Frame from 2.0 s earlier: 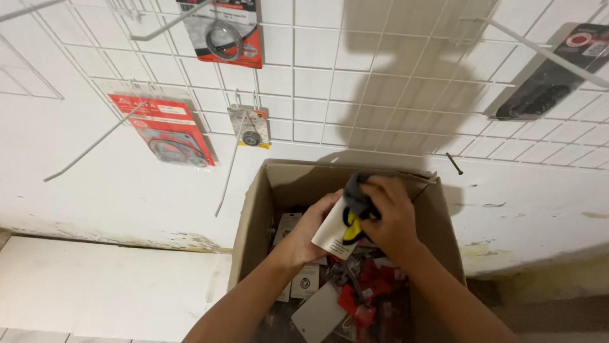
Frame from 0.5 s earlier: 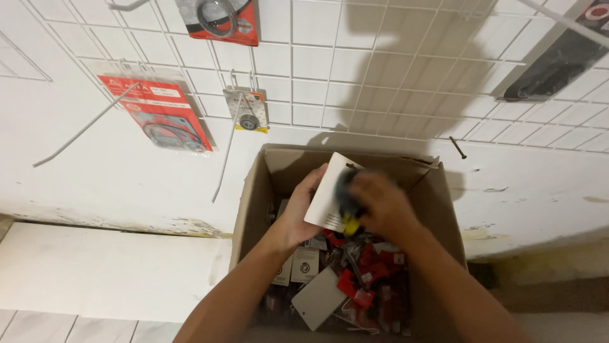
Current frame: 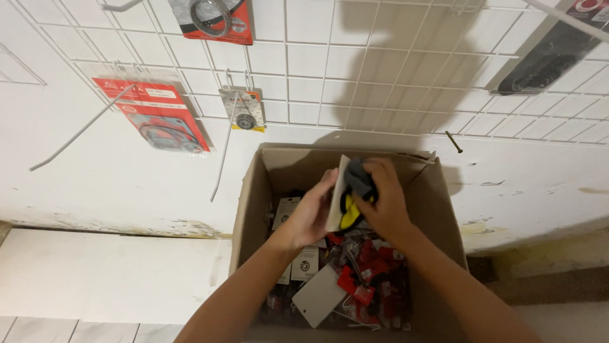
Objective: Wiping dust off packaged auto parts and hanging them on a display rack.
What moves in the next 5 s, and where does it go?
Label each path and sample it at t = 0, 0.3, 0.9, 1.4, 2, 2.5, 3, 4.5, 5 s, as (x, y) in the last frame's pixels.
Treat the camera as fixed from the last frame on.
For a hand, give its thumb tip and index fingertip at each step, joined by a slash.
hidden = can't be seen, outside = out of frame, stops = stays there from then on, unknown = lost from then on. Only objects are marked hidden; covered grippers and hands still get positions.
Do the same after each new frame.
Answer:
black and red blister pack: (338, 193) (334, 183) (327, 159) (351, 177) (347, 189) (350, 185) (355, 174) (351, 196) (347, 187)
gray and yellow cloth: (357, 191) (339, 211) (397, 165) (374, 169) (363, 171) (380, 168) (358, 188) (372, 173) (369, 173)
left hand: (335, 168)/(348, 182) (339, 170)/(322, 158) (321, 158)/(304, 138) (347, 200)/(344, 154) (350, 207)/(346, 160) (345, 207)/(345, 156) (344, 209)/(350, 172) (354, 214)/(352, 168) (342, 212)/(345, 165)
right hand: (355, 189)/(360, 165) (325, 212)/(347, 177) (383, 155)/(399, 144) (385, 185)/(371, 151) (373, 193)/(349, 168) (377, 195)/(356, 181) (361, 206)/(340, 191) (373, 187)/(356, 166) (363, 201)/(348, 175)

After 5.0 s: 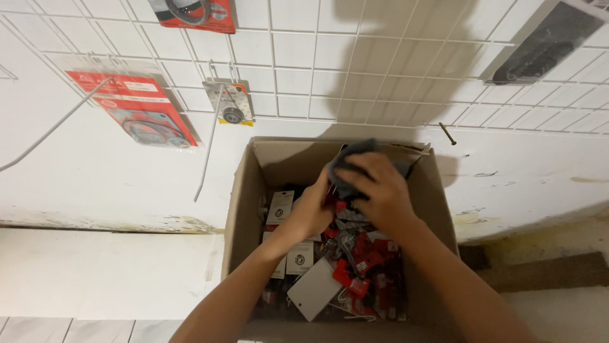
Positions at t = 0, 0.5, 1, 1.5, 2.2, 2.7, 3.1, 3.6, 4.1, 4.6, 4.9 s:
black and red blister pack: (338, 181) (329, 165) (330, 158) (317, 153) (326, 157) (348, 172) (348, 182) (324, 168) (322, 168) (313, 167) (325, 163)
gray and yellow cloth: (360, 167) (355, 178) (357, 177) (369, 172) (362, 185) (381, 165) (382, 165) (374, 173) (348, 171) (345, 173) (356, 180)
left hand: (333, 206)/(336, 159) (312, 140)/(313, 135) (311, 157)/(314, 133) (299, 149)/(289, 138) (310, 158)/(306, 138) (335, 165)/(339, 142) (339, 171)/(345, 152) (305, 160)/(307, 145) (345, 174)/(320, 149) (336, 170)/(309, 147) (339, 174)/(319, 150)
right hand: (354, 195)/(339, 169) (331, 193)/(320, 192) (335, 194)/(322, 192) (346, 182)/(335, 181) (346, 202)/(332, 191) (365, 176)/(354, 163) (368, 178)/(356, 163) (382, 179)/(386, 155) (368, 163)/(393, 132) (367, 157)/(367, 149) (388, 139)/(376, 140)

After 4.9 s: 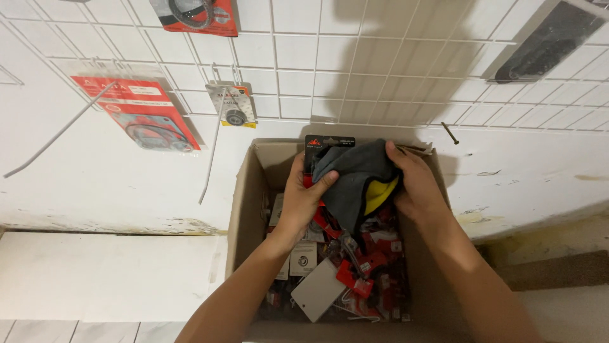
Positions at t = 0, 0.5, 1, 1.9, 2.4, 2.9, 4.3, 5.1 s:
black and red blister pack: (326, 164) (323, 158) (316, 158) (324, 166) (335, 177) (338, 185) (334, 195) (328, 176)
gray and yellow cloth: (358, 181) (350, 170) (339, 175) (336, 176) (361, 156) (348, 161) (340, 177) (341, 180)
left hand: (341, 174)/(321, 151) (363, 186)/(319, 146) (338, 181)/(298, 141) (304, 155)/(307, 144) (314, 156)/(327, 146) (320, 157)/(335, 152) (319, 157)/(344, 160) (312, 149)/(320, 152)
right hand: (389, 140)/(378, 141) (368, 156)/(370, 159) (356, 163)/(349, 169) (340, 204)/(330, 171) (363, 179)/(359, 149) (351, 189)/(344, 159) (338, 206)/(336, 178) (340, 205)/(333, 185)

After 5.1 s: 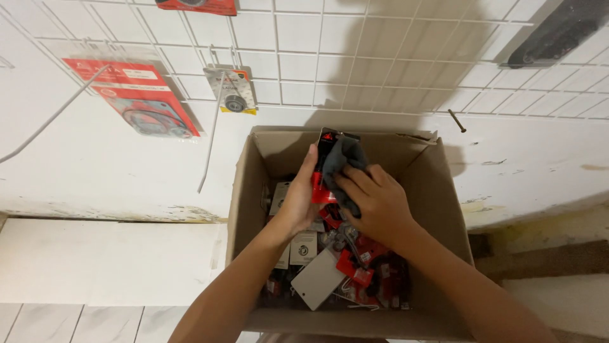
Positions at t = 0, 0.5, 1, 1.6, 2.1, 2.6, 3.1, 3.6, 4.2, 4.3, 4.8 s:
black and red blister pack: (330, 168) (338, 165) (360, 151) (337, 180) (343, 194) (347, 155) (338, 176) (337, 178) (353, 74) (360, 48) (350, 90)
gray and yellow cloth: (344, 171) (360, 151) (406, 144) (361, 170) (360, 160) (349, 174) (336, 206) (362, 165) (392, 64) (391, 53) (373, 88)
left hand: (314, 140)/(322, 143) (320, 136)/(323, 135) (326, 133)/(320, 122) (333, 168)/(346, 162) (324, 184)/(344, 165) (317, 156)/(342, 156) (317, 186)/(338, 175) (324, 157)/(343, 155) (333, 52)/(349, 22) (360, 37)/outside (318, 66)/(345, 51)
right hand: (341, 197)/(335, 177) (360, 178)/(361, 153) (396, 132)/(399, 137) (352, 193)/(357, 160) (359, 193)/(353, 152) (346, 212)/(344, 170) (340, 247)/(327, 204) (362, 198)/(356, 156) (378, 70)/(409, 26) (378, 78)/(396, 42) (362, 117)/(369, 85)

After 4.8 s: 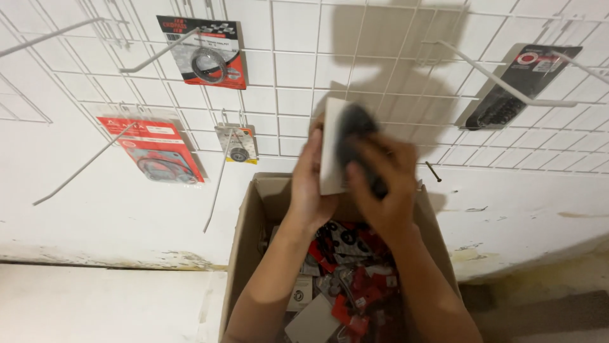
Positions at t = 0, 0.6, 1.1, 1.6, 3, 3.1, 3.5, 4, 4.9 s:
black and red blister pack: (339, 147) (354, 142) (359, 147) (367, 160) (378, 160) (374, 168) (351, 154) (357, 162) (359, 165)
gray and yellow cloth: (357, 146) (363, 147) (363, 153) (398, 131) (433, 130) (424, 134) (373, 143) (356, 158) (384, 133)
left hand: (312, 129)/(334, 117) (340, 127)/(345, 101) (335, 140)/(345, 122) (360, 134)/(364, 117) (383, 177)/(372, 147) (376, 172)/(363, 134) (324, 128)/(363, 121) (336, 114)/(371, 118) (344, 127)/(378, 136)
right hand: (349, 168)/(353, 144) (350, 169)/(358, 150) (346, 178)/(354, 155) (390, 139)/(398, 118) (410, 133)/(453, 117) (405, 139)/(436, 121) (365, 166)/(368, 146) (349, 184)/(349, 175) (373, 150)/(379, 141)

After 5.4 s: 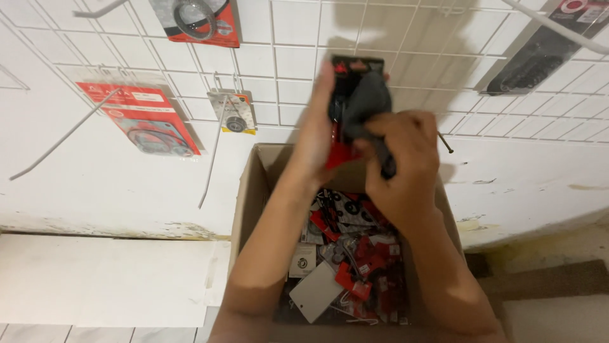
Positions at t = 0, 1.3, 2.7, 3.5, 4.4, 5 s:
black and red blister pack: (352, 112) (355, 137) (358, 146) (359, 136) (360, 142) (360, 146)
gray and yellow cloth: (368, 114) (376, 114) (367, 122) (382, 105) (356, 133) (373, 114)
left hand: (321, 68)/(370, 66) (334, 94)/(369, 107) (343, 98)/(383, 109) (340, 91)/(363, 102) (344, 100)/(373, 109) (342, 99)/(374, 104)
right hand: (363, 145)/(366, 130) (363, 139)/(376, 130) (347, 141)/(356, 136) (368, 130)/(380, 123) (360, 162)/(354, 154) (377, 143)/(368, 130)

